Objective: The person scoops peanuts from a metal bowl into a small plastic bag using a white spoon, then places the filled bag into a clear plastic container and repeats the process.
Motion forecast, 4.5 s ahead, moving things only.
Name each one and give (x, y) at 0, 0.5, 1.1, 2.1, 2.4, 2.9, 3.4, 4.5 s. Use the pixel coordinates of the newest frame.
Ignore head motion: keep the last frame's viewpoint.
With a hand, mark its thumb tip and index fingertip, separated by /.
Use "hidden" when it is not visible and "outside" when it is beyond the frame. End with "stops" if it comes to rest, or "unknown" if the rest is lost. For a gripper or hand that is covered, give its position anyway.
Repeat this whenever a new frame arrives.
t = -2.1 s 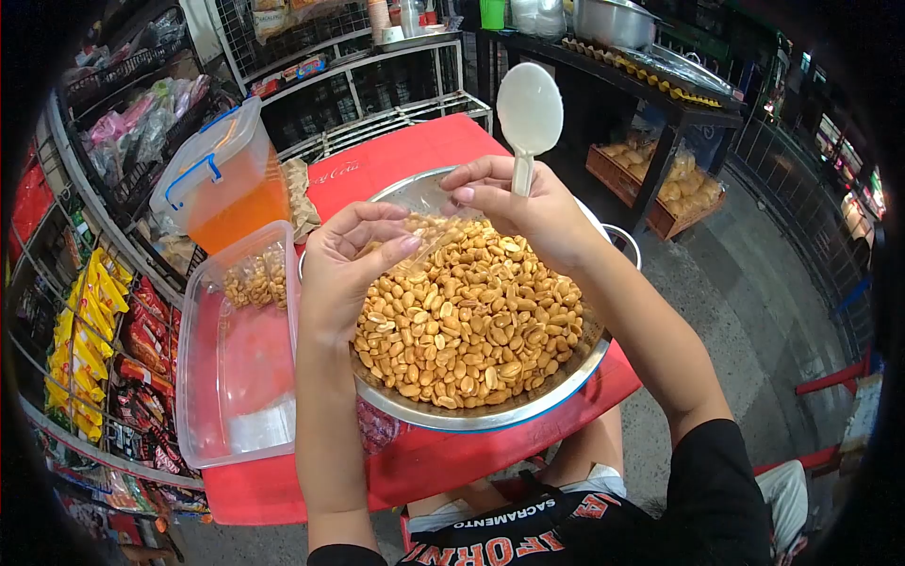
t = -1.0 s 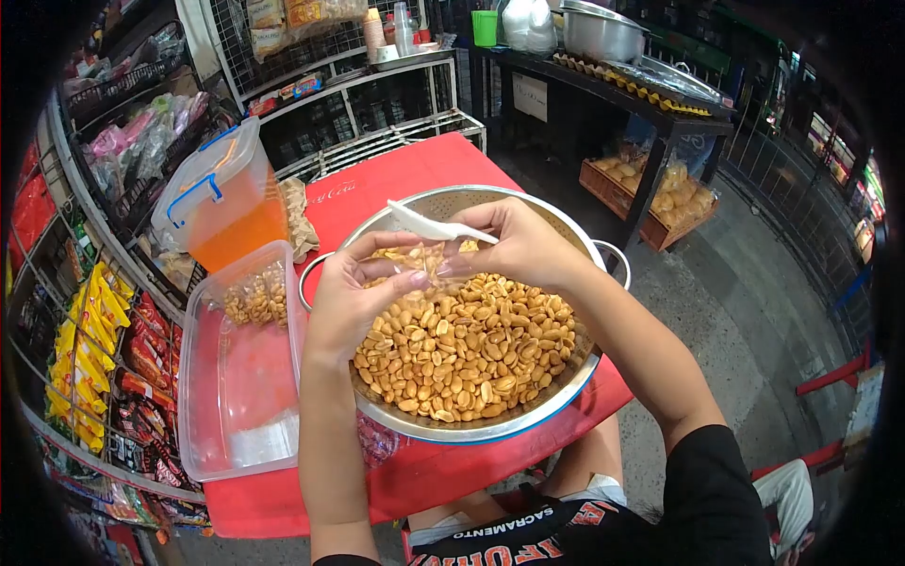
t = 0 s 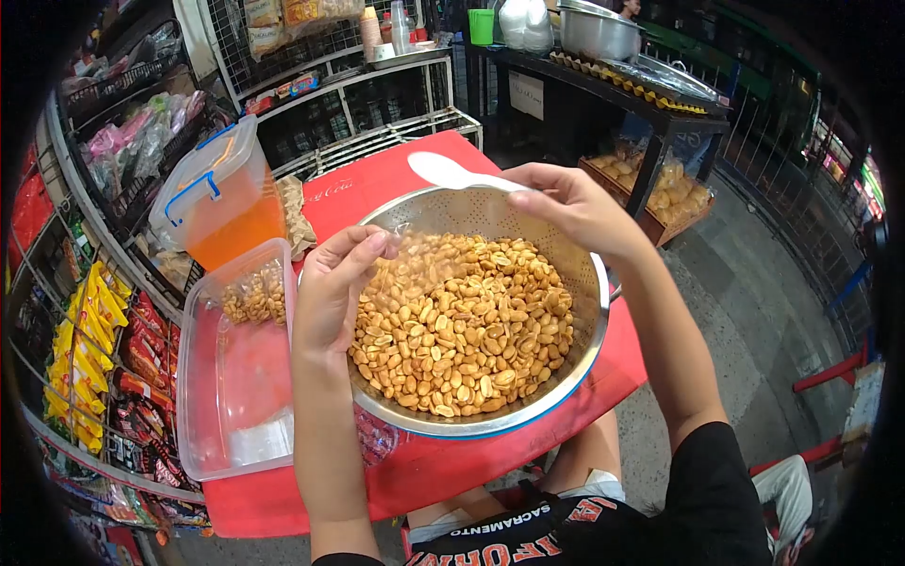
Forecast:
white plastic spoon: (470, 180) (519, 277) (516, 265) (461, 207) (427, 169) (405, 157) (455, 156) (532, 236)
small clear plastic bag: (410, 259) (411, 265) (410, 265) (409, 263) (384, 252) (375, 242) (417, 238) (428, 265)
left hand: (375, 242)/(381, 236) (370, 237)/(376, 231) (364, 232)/(368, 229) (379, 234)/(384, 235) (348, 224)/(360, 220) (338, 219)/(350, 214) (379, 232)/(381, 214) (405, 251)/(405, 247)
right hand: (509, 195)/(495, 195) (533, 270)/(536, 262) (531, 249)/(541, 256) (481, 190)/(487, 173) (449, 157)/(465, 142) (399, 230)/(402, 228) (425, 202)/(420, 203) (553, 227)/(552, 220)

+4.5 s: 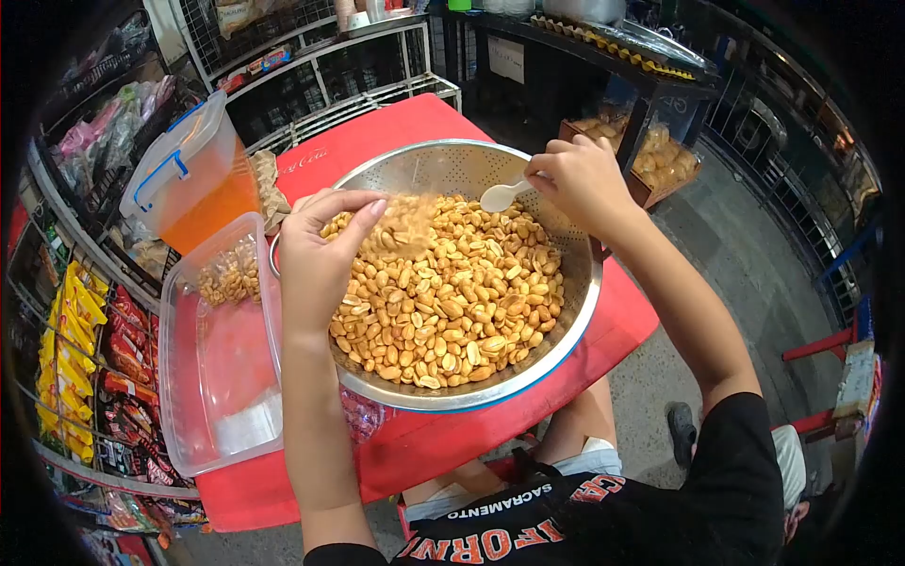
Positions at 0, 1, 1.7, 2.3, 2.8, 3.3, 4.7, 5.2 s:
white plastic spoon: (516, 191) (512, 183) (444, 94) (512, 221) (509, 146) (447, 92) (435, 136) (463, 135)
small clear plastic bag: (403, 222) (395, 214) (389, 209) (369, 209) (386, 217) hidden (393, 222) (399, 221)
left hand: (377, 208)/(377, 205) (371, 203)/(369, 198) (371, 204)/(370, 197) (354, 193)/(355, 184) (371, 204)/(370, 197) unknown
right hand: (539, 181)/(537, 173) (523, 158)/(544, 172) (473, 79)/(485, 67) (518, 207)/(532, 195) (520, 121)/(547, 139) (457, 70)/(485, 51) (406, 218)/(397, 196) (407, 191)/(400, 188)

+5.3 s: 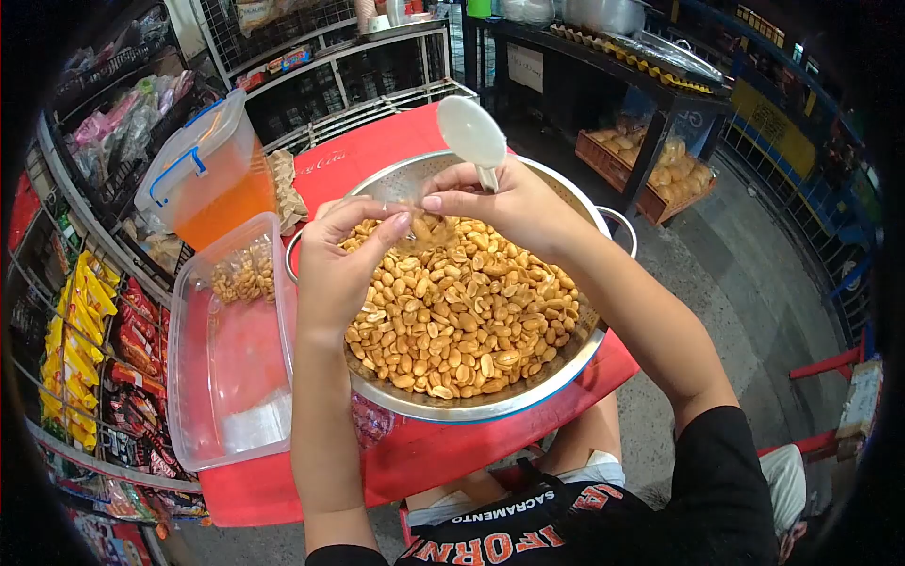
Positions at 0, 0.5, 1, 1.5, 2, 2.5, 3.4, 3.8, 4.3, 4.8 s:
white plastic spoon: (482, 157) (466, 197) (435, 191) (441, 220) (444, 218) (445, 215) (436, 212) (477, 160) (488, 157) (576, 94)
small clear plastic bag: (423, 232) (413, 235) (297, 258) (232, 294) (246, 286) (241, 288) (229, 279) stops
small clear plastic bag: hidden hidden hidden hidden hidden hidden (247, 418) (201, 326) (422, 209) (402, 169)
left hand: (405, 225)/(402, 214) (404, 217)/(395, 198) (267, 231)/(264, 224) (218, 288)/(215, 285) (232, 276)/(231, 275) (225, 286)/(219, 279) (235, 409)/(231, 401) (188, 323)/(193, 323) (359, 150)/(376, 139) (353, 198)/(347, 194)
right hand: (429, 206)/(422, 203) (431, 217)/(418, 216) (432, 206)/(423, 189) (439, 214)/(434, 203) (439, 209)/(437, 201) (450, 205)/(437, 195) (448, 210)/(440, 198) (450, 178)/(430, 169) (436, 257)/(402, 219) (457, 157)/(444, 161)

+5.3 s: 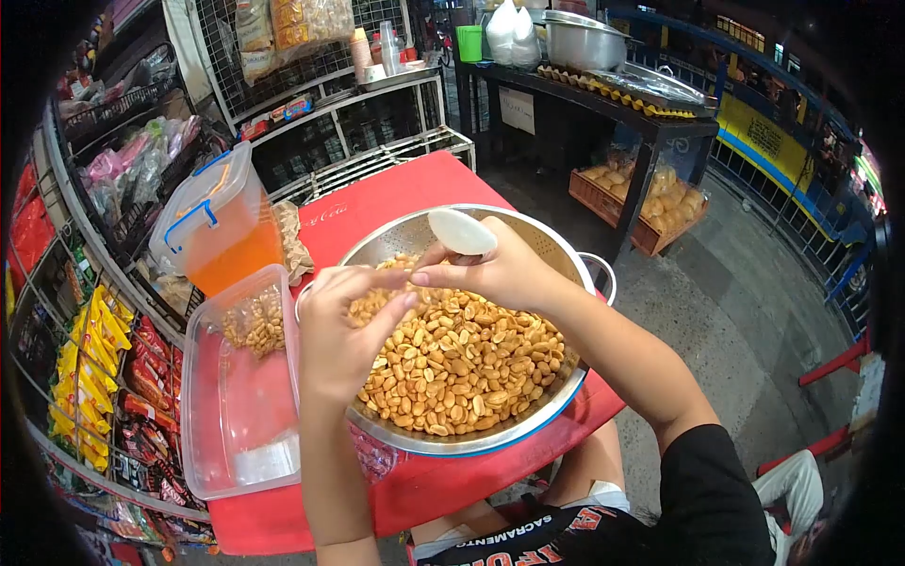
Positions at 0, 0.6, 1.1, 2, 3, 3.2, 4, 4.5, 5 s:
white plastic spoon: (472, 241) (472, 230) (473, 212) (493, 185) (492, 169) (488, 174) (460, 165) (493, 266) (501, 276)
small clear plastic bag: (410, 289) (423, 320) (417, 296) (404, 282) (410, 288) (410, 287) (408, 297) (398, 302) (395, 301)
left hand: (407, 300)/(391, 268) (426, 297)/(413, 302) (419, 292)/(414, 284) (399, 291)/(384, 277) (404, 289)/(387, 243) (399, 285)/(383, 241) (404, 292)/(386, 249) stops
right hand: (420, 278)/(417, 272) (419, 272)/(426, 283) (422, 273)/(428, 276) (425, 257)/(418, 255) (430, 239)/(433, 257) (428, 246)/(429, 257) (474, 210)/(481, 195) (513, 259)/(510, 251) (512, 260)/(515, 259)

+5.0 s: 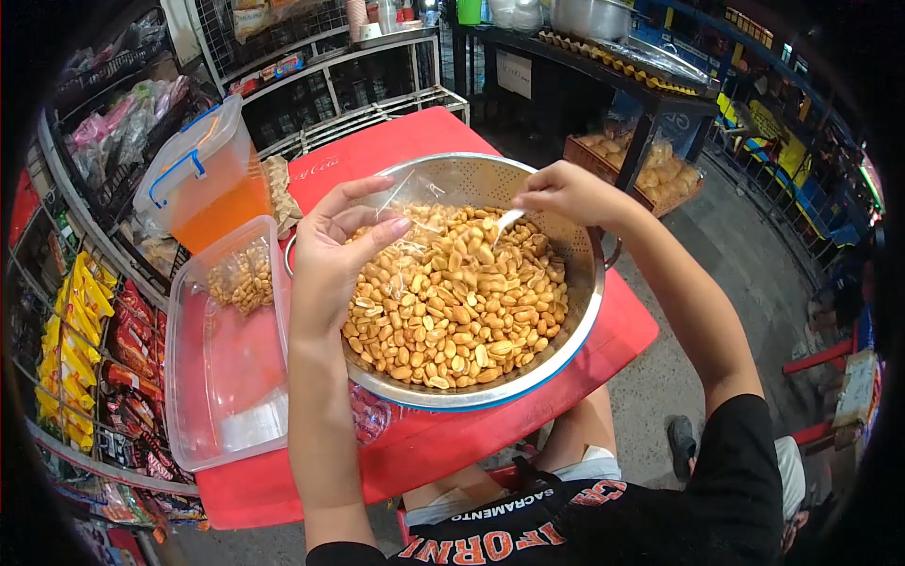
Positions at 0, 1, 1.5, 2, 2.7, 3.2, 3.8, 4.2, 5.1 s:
white plastic spoon: (505, 222) (485, 160) (439, 151) (491, 143) (508, 249) (515, 164) (457, 129) (447, 99) (478, 135)
small clear plastic bag: (397, 238) (417, 246) (410, 227) (394, 214) (397, 226) (398, 224) (393, 225) (386, 220) (447, 229)
left hand: (405, 228)/(390, 185) (417, 237)/(400, 195) (381, 195)/(393, 183) (368, 188)/(375, 187) (377, 194)/(381, 192) (379, 195)/(383, 193) (379, 197)/(383, 191) (358, 193)/(364, 181) (409, 225)/(405, 218)
right hand: (518, 206)/(520, 206) (507, 136)/(509, 140) (459, 131)/(458, 116) (517, 125)/(518, 115) (509, 243)/(516, 235) (524, 147)/(532, 156) (491, 111)/(499, 98) (450, 163)/(449, 154) (435, 203)/(433, 193)

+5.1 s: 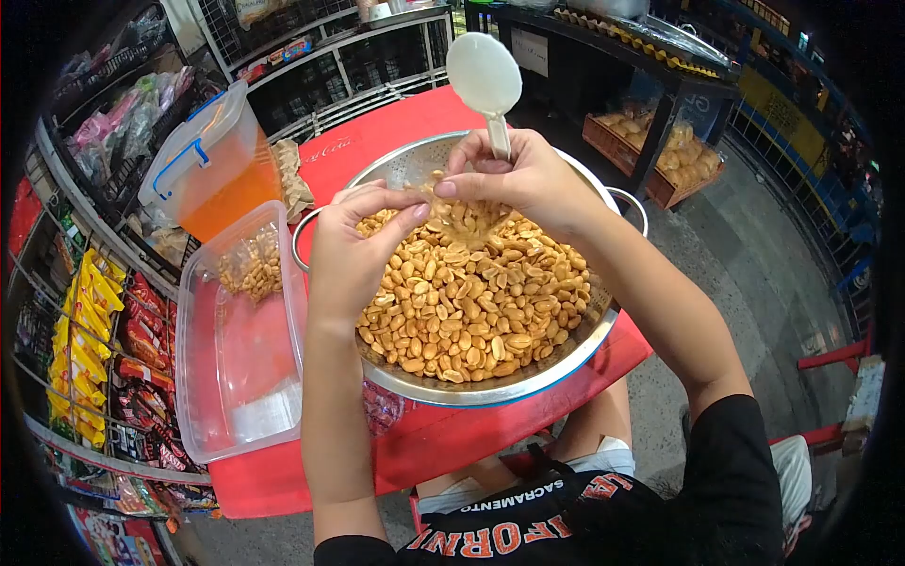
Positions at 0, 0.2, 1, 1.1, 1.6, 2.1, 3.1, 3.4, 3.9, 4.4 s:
white plastic spoon: (493, 110) (480, 110) (493, 113) (499, 111) (463, 120) (524, 202) (479, 128) (473, 130) (513, 134) (475, 124)
small clear plastic bag: (461, 214) (422, 214) (439, 214) (442, 212) (420, 215) (419, 218) (404, 220) stops
left hand: (419, 209)/(415, 201) (406, 196)/(405, 190) (413, 201)/(411, 185) (411, 199)/(409, 186) (397, 197)/(393, 186) (399, 198)/(398, 185) (389, 190)/(385, 178) (386, 190)/(379, 173) (398, 195)/(385, 174) (393, 192)/(388, 183)
right hand: (446, 185)/(444, 174) (442, 177)/(441, 171) (446, 172)/(439, 174) (448, 170)/(441, 171) (494, 140)/(495, 145) (542, 180)/(553, 176) (513, 99)/(539, 91) (501, 106)/(526, 107) (538, 110)/(562, 133) (507, 91)/(536, 85)

